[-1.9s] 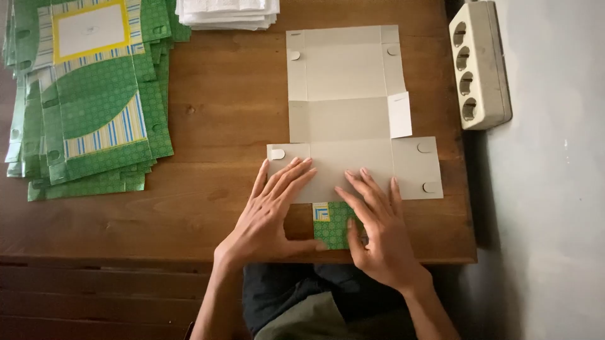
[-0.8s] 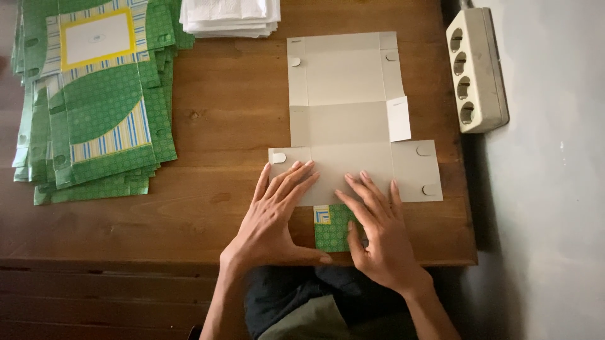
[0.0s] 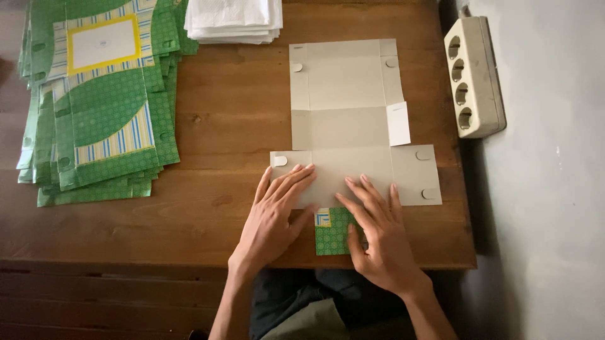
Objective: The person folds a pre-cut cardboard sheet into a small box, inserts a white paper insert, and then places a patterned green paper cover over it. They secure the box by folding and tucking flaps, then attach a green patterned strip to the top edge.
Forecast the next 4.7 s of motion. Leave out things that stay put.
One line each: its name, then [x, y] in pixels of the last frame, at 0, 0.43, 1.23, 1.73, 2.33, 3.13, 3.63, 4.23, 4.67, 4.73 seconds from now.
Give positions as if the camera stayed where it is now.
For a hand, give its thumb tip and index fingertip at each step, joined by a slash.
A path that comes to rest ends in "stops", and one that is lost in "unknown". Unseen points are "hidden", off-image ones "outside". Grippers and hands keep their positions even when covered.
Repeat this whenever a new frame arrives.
left hand: [317, 207]/[314, 171] [323, 220]/[319, 180] [322, 226]/[327, 197] [292, 243]/[307, 223] [303, 222]/[279, 212] [356, 224]/[301, 182] [393, 247]/[371, 183] [381, 227]/[363, 193] [383, 229]/[371, 188] [383, 230]/[372, 188]
right hand: [351, 224]/[336, 196] [352, 224]/[336, 196] [359, 232]/[346, 198] [407, 245]/[396, 210] [434, 234]/[434, 215] [404, 201]/[421, 198] [377, 223]/[379, 188] [391, 208]/[412, 162] [387, 199]/[414, 158] [387, 194]/[415, 154]

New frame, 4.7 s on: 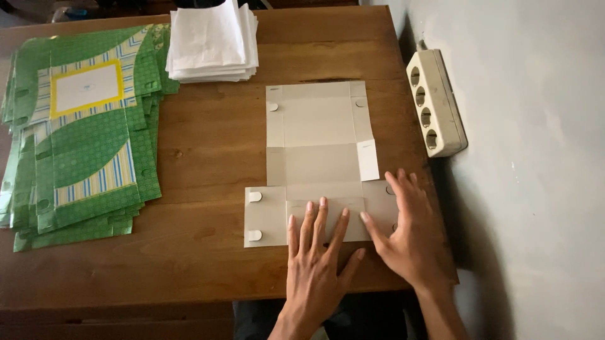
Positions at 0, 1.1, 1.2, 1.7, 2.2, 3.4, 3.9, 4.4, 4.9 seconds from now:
left hand: [363, 250]/[349, 210] [361, 250]/[348, 210] [362, 250]/[348, 210] [362, 250]/[347, 210] [353, 253]/[338, 209] [290, 205]/[287, 186] [290, 241]/[289, 207] [295, 242]/[285, 202] [289, 210]/[283, 196]
right hand: [364, 215]/[387, 175] [365, 234]/[386, 179] [366, 230]/[387, 178] [365, 197]/[389, 172] [359, 227]/[379, 179] [348, 239]/[301, 210] [347, 237]/[304, 210] [347, 234]/[303, 209] [345, 239]/[303, 209]

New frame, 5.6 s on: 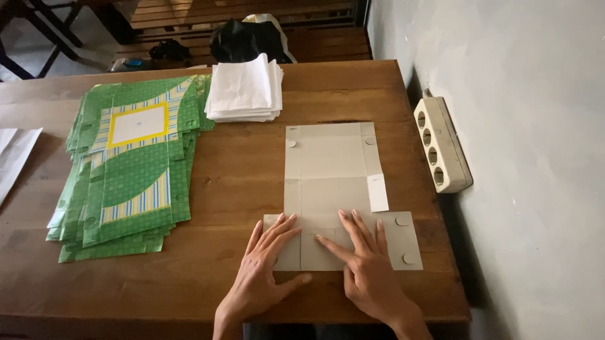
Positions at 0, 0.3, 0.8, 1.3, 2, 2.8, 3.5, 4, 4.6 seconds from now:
pre-cut cardboard box sheet, green with grey inside: [335, 206] [334, 207] [333, 206] [333, 203] [326, 222] [328, 232] [333, 228] [354, 244] [337, 234]
left hand: [312, 276]/[302, 229] [305, 261]/[299, 225] [304, 234]/[299, 226] [334, 275]/[299, 224] [283, 299]/[281, 300] [317, 307]/[339, 311] [383, 311]/[395, 296] [322, 276]/[320, 229] [247, 132]/[243, 94]
right hand: [356, 263]/[317, 237] [355, 262]/[317, 236] [350, 261]/[327, 233] [339, 282]/[349, 236] [422, 278]/[417, 256] [384, 236]/[380, 253] [424, 289]/[415, 285] [461, 266]/[453, 260] [433, 249]/[427, 246]

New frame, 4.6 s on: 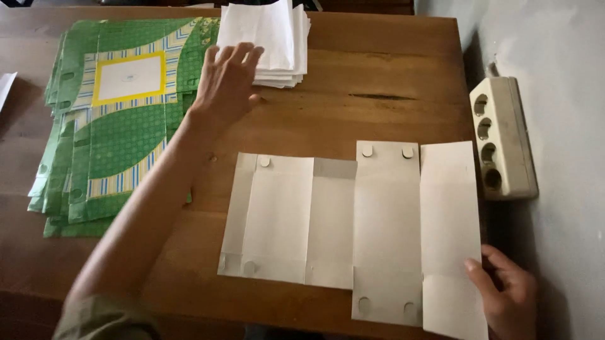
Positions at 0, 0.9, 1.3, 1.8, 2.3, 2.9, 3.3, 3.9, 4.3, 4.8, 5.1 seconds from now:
pre-cut cardboard box sheet, green with grey inside: [356, 227] [361, 238] [350, 237] [348, 234] [351, 226] [357, 230] [373, 251] [306, 253] [306, 250] [318, 251] [318, 249]
stack of white paper inserts: [263, 42] [279, 52] [388, 61] [414, 64] [429, 80] stops
left hand: [262, 99]/[261, 49] [270, 87]/[280, 81] [377, 90]/[386, 91] [398, 97]/[410, 99] [412, 59]/[376, 45] [376, 164]/[378, 104] [348, 248]/[356, 188] [313, 228]/[330, 195] [248, 144]/[259, 112] [344, 271]/[356, 191] [342, 273]/[356, 194]
right hand: [468, 262]/[461, 255] [475, 289]/[471, 274] [470, 284]/[462, 275] [463, 289]/[468, 275] [468, 278]/[456, 274] [477, 275]/[465, 269] [494, 291]/[473, 268] [329, 284]/[318, 243] [315, 279]/[318, 247] [362, 275]/[369, 246] [366, 289]/[382, 255]

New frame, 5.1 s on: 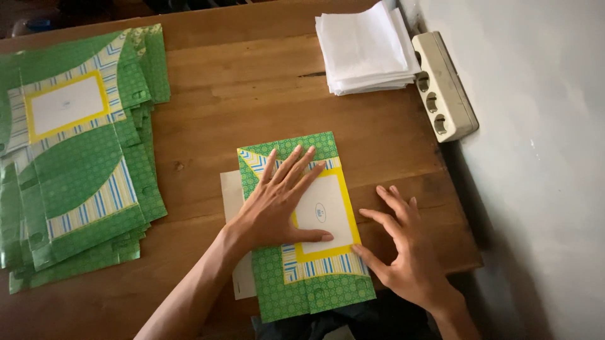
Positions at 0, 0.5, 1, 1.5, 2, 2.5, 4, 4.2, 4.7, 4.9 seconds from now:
left hand: [330, 240]/[324, 164] [330, 242]/[325, 166] [331, 241]/[325, 166] [330, 240]/[325, 164] [332, 243]/[324, 166] [332, 243]/[325, 165] [329, 242]/[326, 166] [330, 240]/[324, 166] [270, 183]/[245, 135] [267, 179]/[240, 154]
right hand: [355, 247]/[361, 213] [338, 192]/[359, 176] [340, 181]/[356, 166] [355, 253]/[371, 193] [338, 209]/[358, 159] [339, 178]/[356, 137] [342, 170]/[354, 137] [345, 191]/[354, 152] [352, 247]/[354, 205] [350, 247]/[353, 207]

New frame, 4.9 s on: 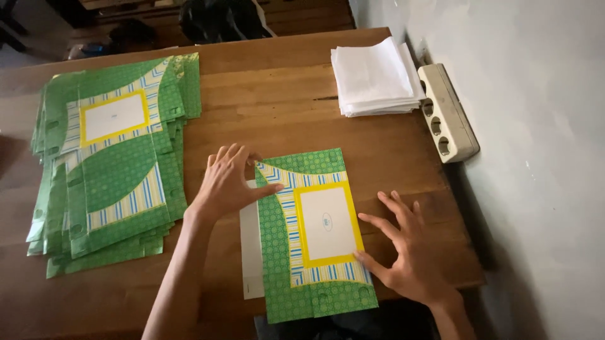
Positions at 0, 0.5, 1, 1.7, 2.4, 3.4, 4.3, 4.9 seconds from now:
pre-cut cardboard box sheet, green with grey inside: [310, 233] [307, 237] [304, 247] [335, 229] [348, 218] [338, 215] [374, 208] [369, 208]
left hand: [282, 188]/[259, 165] [267, 172]/[251, 160] [267, 194]/[272, 184] [282, 170]/[348, 185] [307, 199]/[310, 177] [234, 322]/[251, 254] [291, 193]/[300, 187] [305, 205]/[300, 160]
right hand: [356, 256]/[360, 218] [358, 253]/[360, 218] [360, 247]/[361, 222] [373, 256]/[353, 228] [481, 232]/[478, 206] [319, 263]/[312, 225] [346, 239]/[334, 209] [343, 233]/[333, 209]

